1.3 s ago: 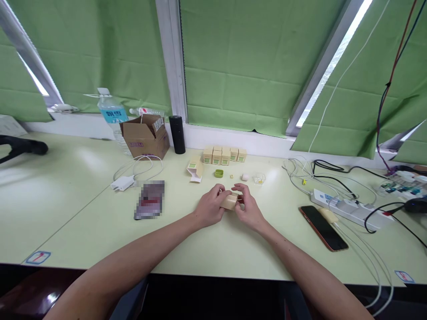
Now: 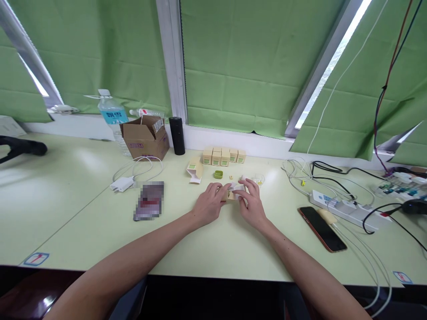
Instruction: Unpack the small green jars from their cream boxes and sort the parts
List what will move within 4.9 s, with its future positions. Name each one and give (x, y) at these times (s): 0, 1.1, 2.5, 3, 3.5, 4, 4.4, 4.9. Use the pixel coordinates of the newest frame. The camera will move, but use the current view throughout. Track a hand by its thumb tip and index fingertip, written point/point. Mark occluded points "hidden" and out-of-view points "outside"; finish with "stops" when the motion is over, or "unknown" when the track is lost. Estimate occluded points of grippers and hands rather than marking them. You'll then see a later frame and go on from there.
cream box with green label: (230, 193) (223, 187) (235, 188) (234, 189) (230, 192) (237, 187) (235, 191) (234, 195)
left hand: (222, 201)/(230, 185) (215, 195)/(223, 179) (223, 191)/(229, 178) (229, 199)/(225, 180) (229, 204)/(225, 184) (233, 204)/(229, 186) (227, 197)/(230, 189) (236, 212)/(230, 189)
right hand: (241, 197)/(232, 195) (252, 182)/(252, 188) (241, 191)/(238, 185) (238, 193)/(238, 184) (232, 198)/(236, 189) (242, 192)/(243, 185) (241, 189)/(244, 185) (239, 191)/(242, 188)

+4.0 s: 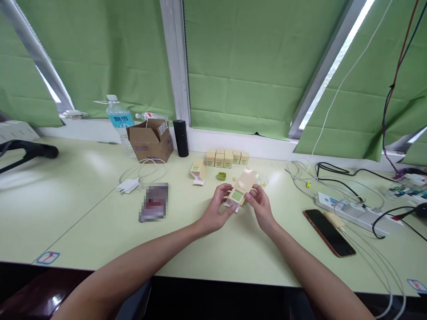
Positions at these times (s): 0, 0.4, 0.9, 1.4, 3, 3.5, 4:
cream box with green label: (241, 189) (238, 193) (237, 196) (239, 196) hidden (192, 174) (187, 169)
opened empty cream box: (198, 172) (198, 172) (198, 172) (198, 172) (198, 172) (208, 172) (206, 174)
left hand: (236, 206)/(232, 188) (231, 199)/(233, 191) (240, 214)/(234, 191) (237, 201)/(233, 200) unknown
right hand: (246, 194)/(247, 187) (245, 191)/(247, 187) (242, 193)/(246, 190) (240, 196)/(240, 194) (247, 190)/(245, 189) stops

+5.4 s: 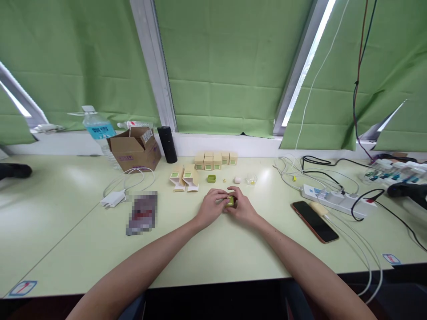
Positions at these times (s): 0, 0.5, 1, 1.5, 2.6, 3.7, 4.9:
small green jar: (231, 201) (215, 187) (218, 193) (218, 194) (220, 200) (223, 198) (222, 193)
clear plastic cover: (231, 204) (233, 197) (265, 177) (262, 180) stops
small white insert: hidden hidden hidden hidden hidden (226, 196) (244, 180)
left hand: (228, 198)/(232, 198) (212, 180)/(211, 186) (216, 185)/(214, 191) (217, 186)/(214, 191) (221, 195)/(218, 198) (223, 198)/(228, 198) (223, 200)/(224, 190)
right hand: (226, 209)/(227, 190) (229, 201)/(233, 186) (261, 178)/(266, 172) (262, 186)/(264, 174) (226, 203)/(217, 199) (227, 200)/(221, 193) (243, 182)/(245, 177)

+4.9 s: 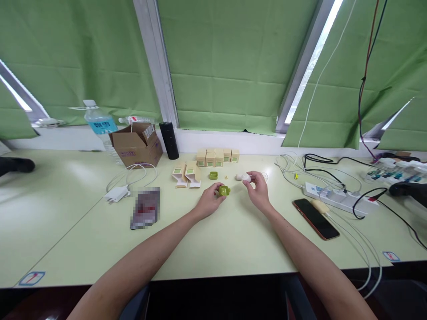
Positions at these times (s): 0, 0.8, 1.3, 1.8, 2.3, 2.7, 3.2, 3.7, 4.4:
right hand: (245, 180)/(248, 175) (240, 177)/(239, 174) (244, 175)/(242, 171) (237, 175)/(233, 171) (238, 179)/(234, 174) (241, 175)/(236, 170) (229, 197)/(224, 184) (227, 194)/(226, 183) (225, 196)/(225, 187)

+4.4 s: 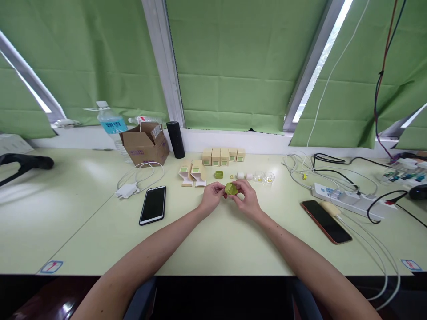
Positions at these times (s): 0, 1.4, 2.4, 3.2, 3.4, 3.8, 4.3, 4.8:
small green jar: (231, 189) (232, 192) (227, 192) (222, 184) (213, 171) (213, 173) (211, 174) (209, 174)
left hand: (229, 189)/(226, 191) (234, 198)/(236, 188) (227, 199)/(228, 189) (223, 189)/(224, 181) (211, 176)/(213, 170) (209, 177)/(209, 176) (209, 179)/(208, 177) (203, 179)/(205, 178)
right hand: (231, 195)/(231, 186) (235, 193)/(231, 192) (231, 176)/(229, 178) (239, 196)/(237, 195) stops

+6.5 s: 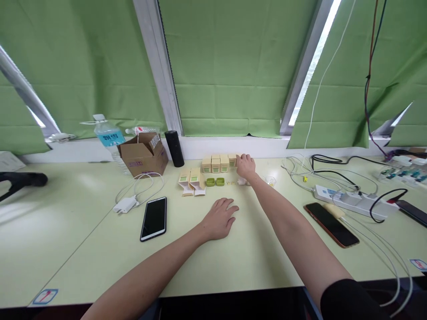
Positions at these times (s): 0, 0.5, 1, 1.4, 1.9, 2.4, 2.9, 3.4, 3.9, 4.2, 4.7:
cream box with green label: (225, 165) (226, 166) (232, 205) (233, 205) (230, 200) (233, 201) (230, 200) (232, 205) (228, 203) (230, 206) (228, 200)
left hand: (232, 218)/(239, 212) (232, 219)/(238, 212) (219, 203)/(221, 189) (230, 218)/(229, 194) (230, 209)/(225, 197) (218, 197)/(216, 193) (217, 205)/(219, 193) (226, 212)/(227, 191) (228, 210)/(230, 196) (225, 212)/(232, 198) (226, 209)/(225, 196)
right hand: (240, 167)/(237, 159) (230, 170)/(225, 163) (237, 205)/(230, 191) (244, 200)/(238, 193) (240, 207)/(234, 195) (246, 196)/(243, 189) (243, 201)/(240, 188) (236, 211)/(234, 189) (237, 204)/(234, 190) (233, 207)/(232, 191) (247, 197)/(240, 193)

